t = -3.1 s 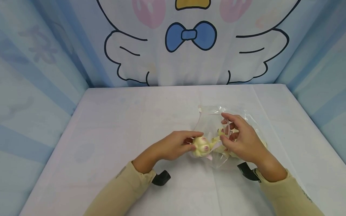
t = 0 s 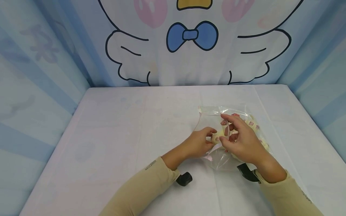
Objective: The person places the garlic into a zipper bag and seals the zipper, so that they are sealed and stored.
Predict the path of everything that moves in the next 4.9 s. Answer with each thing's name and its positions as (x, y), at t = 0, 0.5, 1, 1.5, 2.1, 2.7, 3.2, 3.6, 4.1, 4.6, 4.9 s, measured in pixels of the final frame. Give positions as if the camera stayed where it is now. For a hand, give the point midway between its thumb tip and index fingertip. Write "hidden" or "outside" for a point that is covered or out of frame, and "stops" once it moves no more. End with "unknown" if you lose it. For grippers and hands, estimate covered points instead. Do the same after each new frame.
clear plastic zipper bag: (231, 136) (231, 136) (231, 136) (231, 137) (231, 137) (230, 136) (226, 135) (225, 132) (222, 126) stops
left hand: (216, 138) (213, 138) (205, 136) (197, 121) (202, 109) (201, 109) (194, 105) (189, 105) (183, 110) (185, 114) (186, 115)
right hand: (220, 127) (220, 127) (220, 127) (219, 129) (217, 129) (217, 130) (217, 130) (222, 127) (227, 124) (228, 124) (225, 122)

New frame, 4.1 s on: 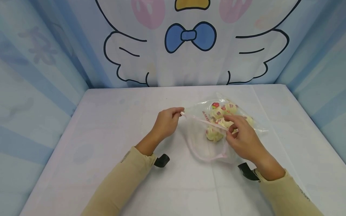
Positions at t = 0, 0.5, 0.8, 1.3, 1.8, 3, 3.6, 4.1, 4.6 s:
clear plastic zipper bag: (221, 126) (221, 126) (220, 125) (221, 123) (224, 120) (224, 120) (224, 119) stops
pale yellow garlic bulb: (214, 134) (214, 133) (213, 133) (210, 134) hidden hidden hidden hidden (212, 125)
left hand: (182, 110) (184, 115) (184, 116) (185, 116) (187, 116) (186, 116) (184, 116) stops
right hand: (226, 124) (227, 124) (224, 122) (207, 119) (191, 120) (197, 122) (202, 126) (208, 129) (214, 130)

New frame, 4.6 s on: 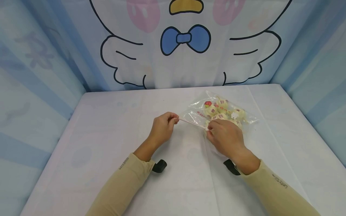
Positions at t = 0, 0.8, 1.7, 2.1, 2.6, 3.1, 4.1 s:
right hand: (210, 130) (214, 134) (218, 133) (218, 134) (222, 133) (222, 133) (215, 134)

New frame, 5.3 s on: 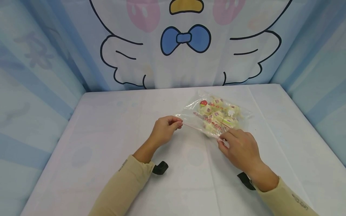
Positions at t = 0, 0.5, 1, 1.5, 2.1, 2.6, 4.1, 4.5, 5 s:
left hand: (183, 123) (182, 123) (182, 124) (182, 124) (182, 123) (196, 128) (213, 137) (209, 134) (201, 130)
right hand: (221, 140) (223, 141) (225, 143) (227, 143) (227, 139) (225, 138) (218, 138) stops

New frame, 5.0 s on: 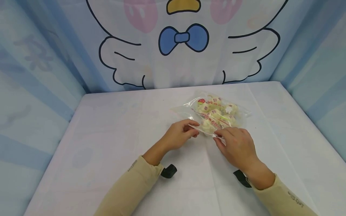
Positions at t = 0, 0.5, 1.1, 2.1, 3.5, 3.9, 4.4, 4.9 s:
left hand: (201, 129) (199, 130) (199, 130) (199, 129) (209, 136) (205, 133) (202, 131) (201, 130)

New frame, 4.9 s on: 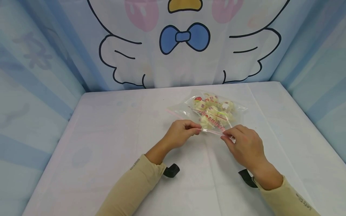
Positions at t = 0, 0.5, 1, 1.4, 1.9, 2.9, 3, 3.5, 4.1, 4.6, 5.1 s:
right hand: (223, 137) (225, 134) (223, 135) (224, 134) (222, 133) (210, 131) (211, 131) (216, 132) (221, 133) (226, 135) (230, 137)

